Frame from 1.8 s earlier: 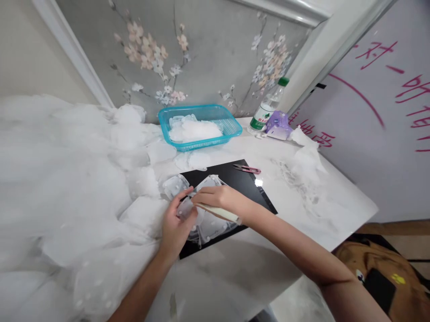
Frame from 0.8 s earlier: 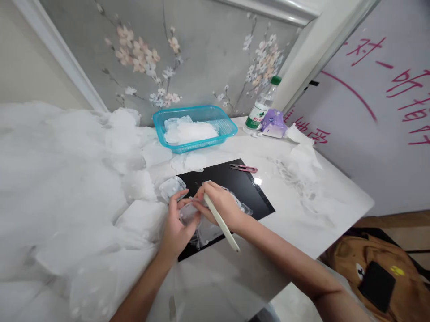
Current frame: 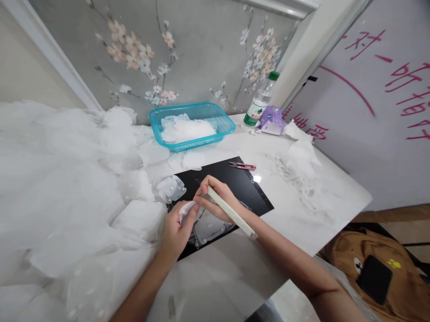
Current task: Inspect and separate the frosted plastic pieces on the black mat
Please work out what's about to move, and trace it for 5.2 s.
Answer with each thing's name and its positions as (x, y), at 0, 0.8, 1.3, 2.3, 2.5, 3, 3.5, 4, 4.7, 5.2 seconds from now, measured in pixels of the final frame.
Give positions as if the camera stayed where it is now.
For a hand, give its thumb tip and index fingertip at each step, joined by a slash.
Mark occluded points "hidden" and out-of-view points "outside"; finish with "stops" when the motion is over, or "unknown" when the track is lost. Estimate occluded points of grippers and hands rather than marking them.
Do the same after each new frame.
cream-handled craft knife: (227, 209) (234, 211) (223, 216) (229, 208) (231, 207) (228, 211) (223, 216) (220, 228) (204, 228) (227, 205)
sheet of connected frosted plastic pieces: (208, 220) (208, 219) (207, 218) (199, 209) (199, 209) (199, 210) (199, 209) (198, 207) (197, 209) (205, 203)
left hand: (197, 206)/(198, 209) (198, 208)/(201, 211) (197, 207)/(198, 213) (180, 193)/(178, 194) (183, 196)/(179, 198) (185, 197)/(181, 198) (185, 198)/(181, 201) (182, 201)/(176, 205) (181, 206)/(172, 213) (188, 215)/(186, 209)
right hand: (196, 202)/(207, 194) (200, 194)/(214, 193) (204, 186)/(214, 192) (205, 191)/(214, 186) (208, 189)/(207, 186) (196, 200)/(201, 203) (196, 201)/(199, 207) (196, 203)/(197, 208) (196, 198)/(193, 198) (225, 180)/(225, 182)

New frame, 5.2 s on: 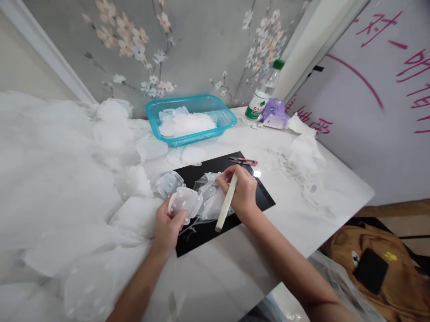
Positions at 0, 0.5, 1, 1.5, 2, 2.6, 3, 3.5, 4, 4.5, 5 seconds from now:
cream-handled craft knife: (227, 201) (225, 214) (249, 196) (233, 206) (234, 208) (229, 211) (222, 228) (222, 231) (218, 232) (232, 206) (235, 209)
left hand: (187, 211)/(185, 206) (189, 198)/(184, 194) (186, 202)/(181, 199) (182, 203)/(182, 200) (184, 207)/(189, 198) (184, 209)/(188, 197) (186, 211)/(188, 193) (187, 203)/(184, 201) (179, 196)/(178, 197) (177, 194)/(177, 194) (189, 200)/(184, 198)
right hand: (225, 176)/(225, 178) (211, 187)/(212, 189) (227, 169)/(219, 167) (197, 199)/(197, 204) (199, 198)/(201, 206) (196, 202)/(197, 206) (191, 207)/(195, 211) (196, 207)/(197, 210) (197, 201)/(197, 205) (200, 191)/(199, 194) (207, 186)/(200, 183)

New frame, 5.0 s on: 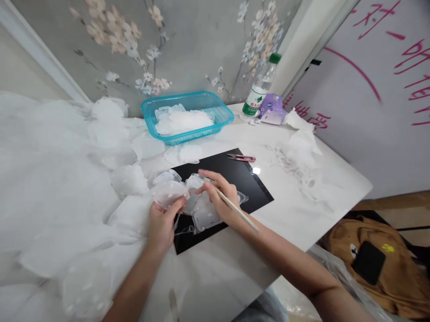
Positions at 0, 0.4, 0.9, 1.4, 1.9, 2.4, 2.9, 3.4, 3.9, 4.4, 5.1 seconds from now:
cream-handled craft knife: (232, 206) (214, 211) (215, 209) (243, 182) (248, 190) (232, 199) (217, 170) (226, 196) (258, 214) (219, 199) (232, 199)
sheet of connected frosted plastic pieces: (196, 202) (196, 202) (197, 202) (202, 197) (202, 198) (201, 194) (205, 197) (205, 194) (208, 209) (208, 213) (196, 201)
left hand: (187, 198)/(181, 196) (184, 200)/(177, 198) (188, 197)/(181, 196) (180, 197)/(172, 195) (176, 197)/(172, 196) (176, 201)/(188, 193) (186, 197)/(184, 185) (193, 198)/(178, 187) (200, 204)/(184, 193) (192, 201)/(188, 190) (199, 205)/(191, 191)
right hand: (204, 184)/(197, 180) (195, 202)/(200, 194) (197, 196)/(205, 189) (222, 167)/(236, 167) (240, 160)/(235, 155) (211, 185)/(229, 190) (202, 155)/(205, 161) (204, 188)/(215, 182) (221, 216)/(236, 207) (203, 193)/(209, 187) (207, 180)/(219, 180)

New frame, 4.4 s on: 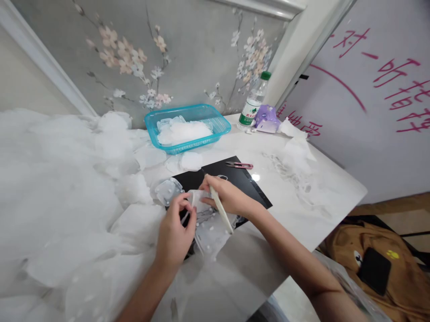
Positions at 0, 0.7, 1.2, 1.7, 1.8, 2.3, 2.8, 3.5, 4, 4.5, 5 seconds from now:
cream-handled craft knife: (219, 205) (231, 205) (236, 195) (229, 202) (229, 202) (225, 208) (226, 211) (244, 184) (230, 178) stops
sheet of connected frosted plastic pieces: (209, 219) (198, 208) (196, 207) (197, 208) (197, 208) (198, 208) (198, 210) (200, 210) (199, 213) (203, 213) (208, 208)
left hand: (194, 208)/(189, 197) (201, 212)/(192, 198) (189, 199)/(188, 194) (191, 204)/(190, 204) (192, 204)/(190, 203) (190, 204)/(193, 211) (188, 202)/(185, 220) (190, 203)/(191, 201) (199, 209)/(198, 203) (200, 216)/(200, 216) (197, 225)/(197, 228)
right hand: (204, 200)/(209, 194) (207, 187)/(219, 187) (206, 191)/(210, 195) (201, 206)/(203, 205) (201, 207)/(203, 207) (198, 211)/(200, 213) (203, 210)/(209, 216) (233, 175)/(231, 175) (206, 204)/(199, 196) (203, 206)/(199, 209) (224, 178)/(219, 178)

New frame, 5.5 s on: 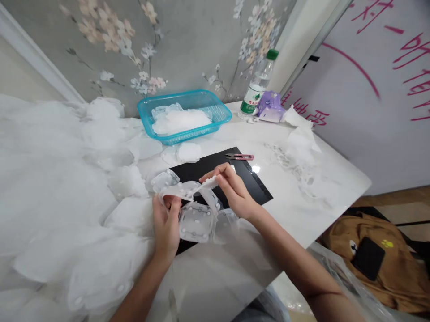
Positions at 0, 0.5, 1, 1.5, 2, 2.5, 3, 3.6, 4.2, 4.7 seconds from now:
cream-handled craft knife: (229, 171) (229, 171) (229, 171) (232, 177) (234, 183) (236, 187) (254, 173) (232, 189) (226, 189) (233, 175)
sheet of connected frosted plastic pieces: (203, 209) (204, 214) (207, 216) (206, 217) (206, 216) (204, 215) (201, 214) (203, 216) (207, 218) (212, 216)
small square frosted plastic piece: hidden hidden (229, 170) (216, 169) (206, 167) stops
left hand: (178, 196)/(177, 199) (199, 204)/(194, 204) (197, 210)/(194, 212) (180, 206)/(180, 197) (189, 197)/(178, 187) (182, 193)/(179, 192) (178, 192)/(169, 187) (175, 191)/(182, 202) (196, 209)/(191, 194) (186, 204)/(196, 197)
right hand: (217, 176)/(215, 181) (200, 200)/(213, 206) (235, 160)/(231, 169) (229, 162)/(227, 148) (209, 184)/(206, 168) (235, 183)/(227, 172) (237, 162)/(243, 163) (209, 192)/(202, 188) (205, 200)/(218, 188) (219, 173)/(225, 175)

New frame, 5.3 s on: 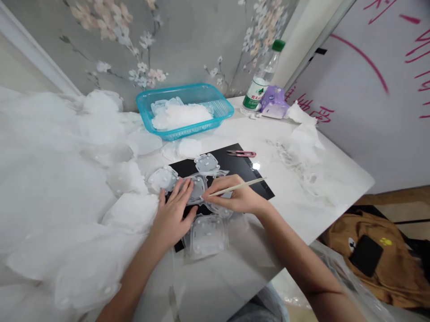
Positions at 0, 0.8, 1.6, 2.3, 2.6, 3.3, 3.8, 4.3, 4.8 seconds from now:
cream-handled craft knife: (233, 188) (220, 195) (220, 192) (216, 188) (259, 176) (244, 183) (244, 183) (244, 183) hidden
sheet of connected frosted plastic pieces: (210, 213) (210, 213) (210, 213) (210, 213) (210, 213) (203, 214) stops
left hand: (195, 205)/(195, 182) (182, 204)/(193, 182) (182, 203)/(191, 182) (183, 203)/(192, 181) (185, 203)/(192, 182) (183, 198)/(186, 184) (184, 202)/(186, 200) (188, 197)/(187, 200) (186, 204)/(185, 212)
right hand: (208, 199)/(204, 200) (200, 205)/(195, 208) (208, 200)/(208, 206) (208, 199)/(207, 205) (239, 167)/(232, 166) (194, 204)/(195, 204) (196, 194)/(196, 196) (195, 194)/(192, 194) (215, 170)/(213, 173)

